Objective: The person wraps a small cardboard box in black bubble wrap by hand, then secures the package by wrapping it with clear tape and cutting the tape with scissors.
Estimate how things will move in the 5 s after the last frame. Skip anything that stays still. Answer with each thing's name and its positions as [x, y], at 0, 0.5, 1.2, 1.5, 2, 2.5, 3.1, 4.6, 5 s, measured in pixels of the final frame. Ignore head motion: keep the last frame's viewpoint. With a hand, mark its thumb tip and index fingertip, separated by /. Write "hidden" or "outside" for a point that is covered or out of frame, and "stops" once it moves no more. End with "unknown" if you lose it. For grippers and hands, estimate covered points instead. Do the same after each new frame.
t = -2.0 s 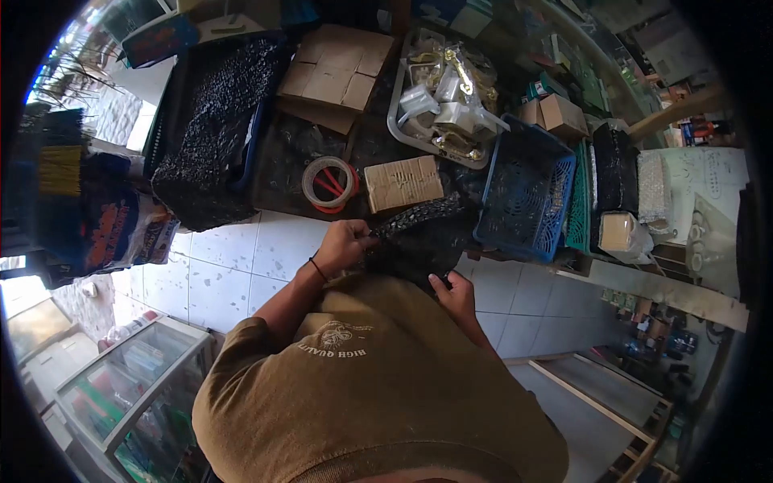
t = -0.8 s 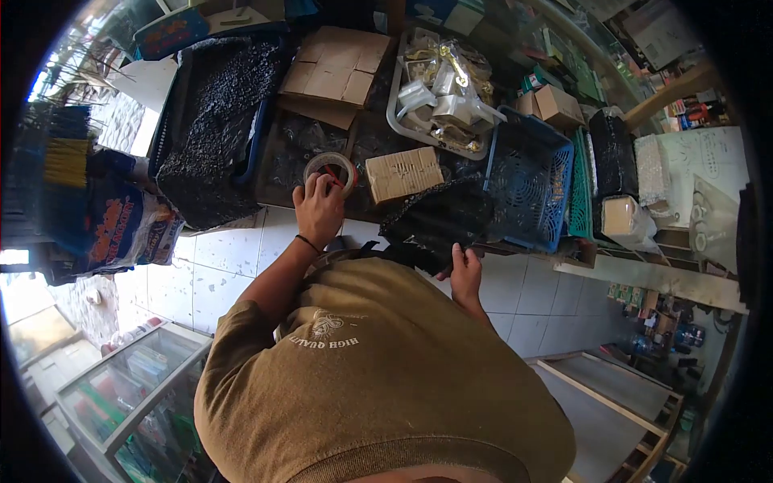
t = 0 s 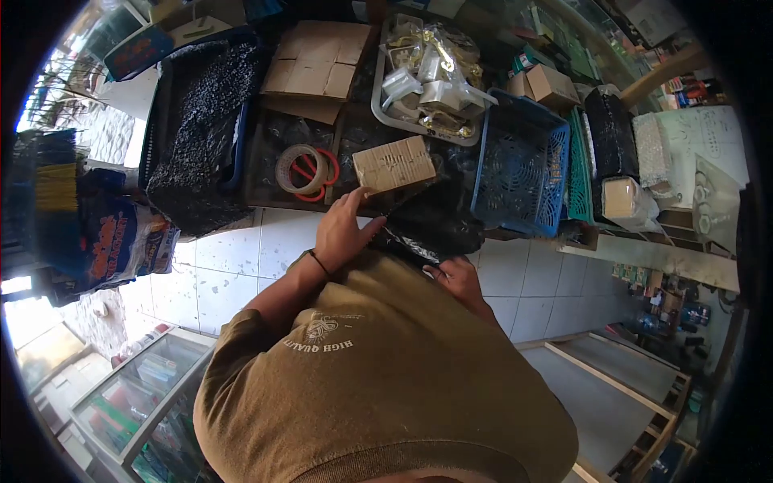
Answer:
small cardboard box: [394, 165] [394, 165] [394, 165] [381, 171] [413, 162] [438, 174] [397, 179] [396, 184] [402, 180]
black bubble wrap sheet: [432, 223] [416, 213] [371, 228] [374, 242] [386, 227] [388, 198] [385, 212] [395, 215] [395, 215]
left hand: [381, 220]/[368, 191] [358, 216]/[362, 209] [335, 237]/[340, 222] [346, 253]/[357, 233] [359, 228]/[363, 234] [365, 176]/[381, 182] [355, 175]/[382, 171] [364, 191]/[381, 155] [372, 182]/[383, 156]
right hand: [425, 270]/[439, 273] [421, 268]/[437, 270] [417, 200]/[421, 159] [413, 182]/[377, 143] [435, 193]/[431, 133] [461, 213]/[471, 147] [416, 206]/[411, 155] [443, 162]/[424, 160] [455, 165]/[433, 164]

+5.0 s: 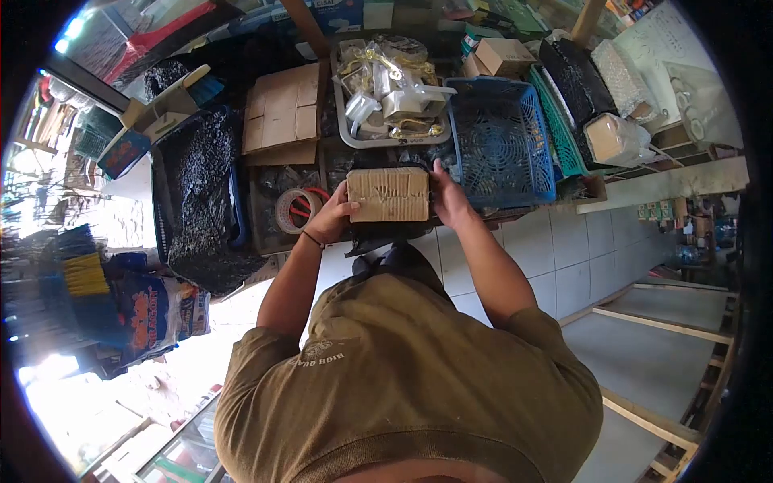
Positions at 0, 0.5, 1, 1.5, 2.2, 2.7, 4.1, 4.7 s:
black bubble wrap sheet: [389, 232] [389, 232] [390, 219] [397, 217] [395, 214] [389, 179] [390, 194] [395, 188]
left hand: [358, 205]/[365, 178] [355, 189]/[360, 170] [361, 189]/[362, 168] [365, 206]/[350, 160] [362, 210]/[354, 163] [361, 210]/[360, 185] [372, 222]/[369, 167] [377, 209]/[370, 162]
right hand: [432, 164]/[415, 170] [427, 168]/[406, 162] [420, 178]/[406, 162] [424, 196]/[410, 144] [422, 191]/[412, 152] [430, 193]/[418, 173] [420, 197]/[421, 189] [418, 194]/[404, 148]

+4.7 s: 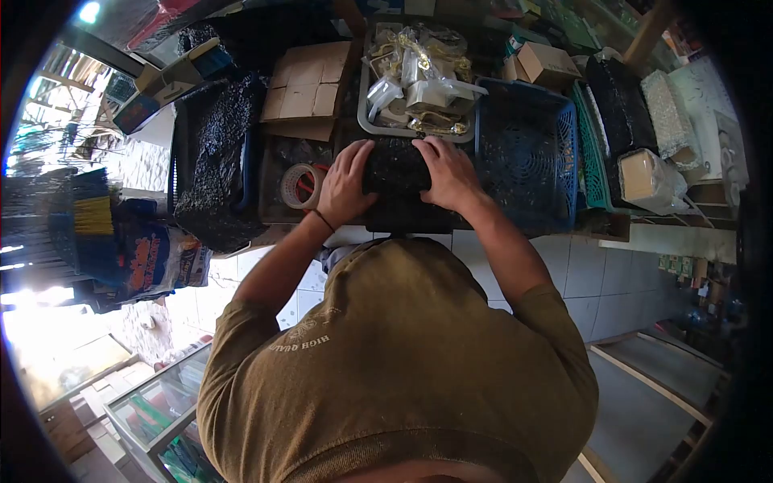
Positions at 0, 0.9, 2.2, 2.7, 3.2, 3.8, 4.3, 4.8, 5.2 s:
left hand: [379, 199]/[379, 150] [378, 215]/[365, 208] [364, 206]/[381, 203] [376, 192]/[393, 194] [372, 199]/[384, 204] [365, 207]/[373, 180] [365, 204]/[368, 176] [368, 200]/[370, 180] [368, 196]/[375, 198]
right hand: [424, 193]/[417, 141] [425, 190]/[419, 142] [429, 204]/[420, 184] [432, 217]/[423, 196] [422, 204]/[442, 179] [419, 210]/[433, 173] [425, 195]/[417, 187] [421, 199]/[411, 201] [419, 203]/[411, 208]

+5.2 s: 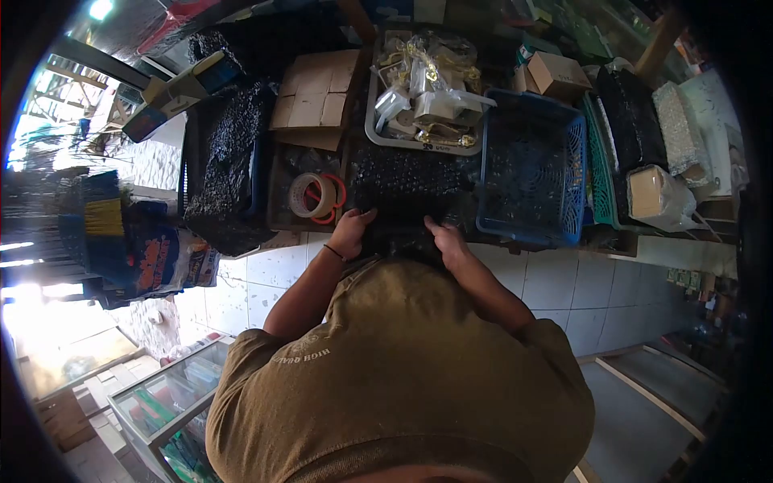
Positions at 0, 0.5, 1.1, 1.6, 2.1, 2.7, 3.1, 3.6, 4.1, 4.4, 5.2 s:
left hand: [374, 208]/[381, 209] [366, 209]/[358, 211] [362, 195]/[352, 193] [368, 200]/[352, 202] [368, 202]/[354, 206] [366, 207]/[358, 206] [356, 204]/[360, 210] [361, 188]/[371, 194] [359, 205]/[357, 178] [371, 215]/[372, 184] [390, 177]/[384, 168]
right hand: [424, 215]/[417, 219] [423, 219]/[418, 223] [426, 213]/[419, 215] [421, 214]/[414, 217] [425, 209]/[413, 215] [426, 182]/[412, 197] [424, 198]/[416, 204] [415, 207]/[409, 207] [432, 197]/[429, 203] [437, 195]/[431, 198] [428, 234]/[460, 213]

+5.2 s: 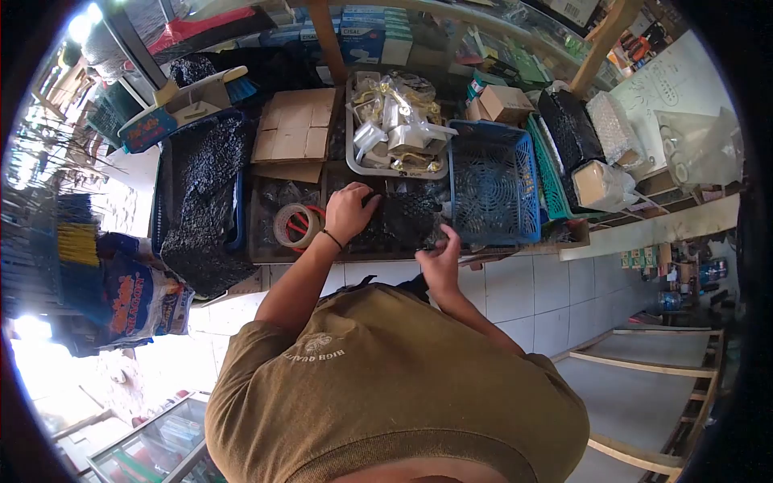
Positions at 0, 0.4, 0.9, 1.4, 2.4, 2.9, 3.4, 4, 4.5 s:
black bubble wrap sheet: [401, 217] [399, 209] [404, 204] [401, 200] [399, 208] [398, 207] [386, 203] [378, 193] [373, 204]
left hand: [378, 200]/[370, 193] [380, 194]/[370, 193] [376, 189]/[367, 191] [373, 193]/[366, 194] [376, 196]/[368, 195] [375, 195]/[367, 194] [374, 193]/[365, 190] [366, 219]/[361, 200] [348, 225]/[343, 218]
right hand: [414, 248]/[439, 227] [419, 200]/[425, 199] [410, 191]/[423, 197] [412, 201]/[422, 199] [424, 218]/[436, 220] [425, 217]/[436, 218] [392, 214]/[401, 185] [393, 223]/[408, 201] [405, 226]/[413, 211]

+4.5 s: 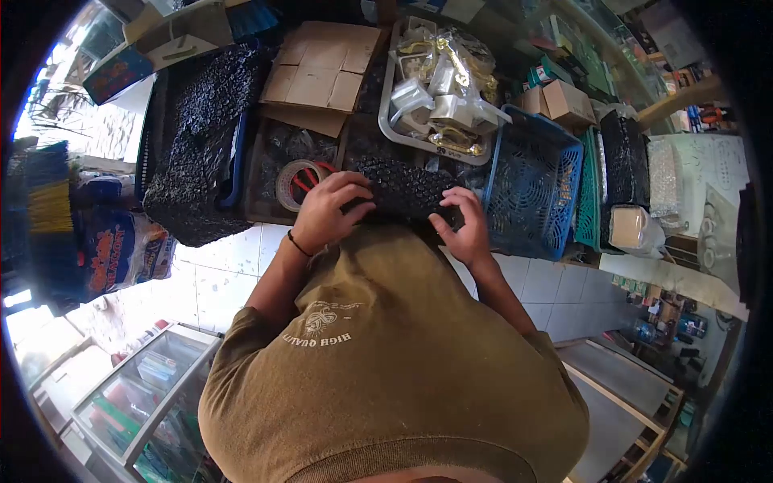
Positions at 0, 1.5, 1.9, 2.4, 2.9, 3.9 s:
black bubble wrap sheet: [406, 193] hidden hidden hidden [393, 178] [393, 178]
roll of clear tape: [298, 185] [332, 183] [333, 195] [340, 198] [342, 196] [330, 189]
left hand: [368, 207]/[365, 197] [289, 192]/[277, 178] [293, 188]/[292, 185] [299, 184]/[295, 184] [298, 180]/[297, 179] [285, 186]/[283, 186]
right hand: [433, 218]/[447, 204] [322, 199]/[326, 198] [327, 218]/[335, 206] [328, 212]/[338, 203] [326, 203]/[334, 197] [314, 198]/[323, 175]

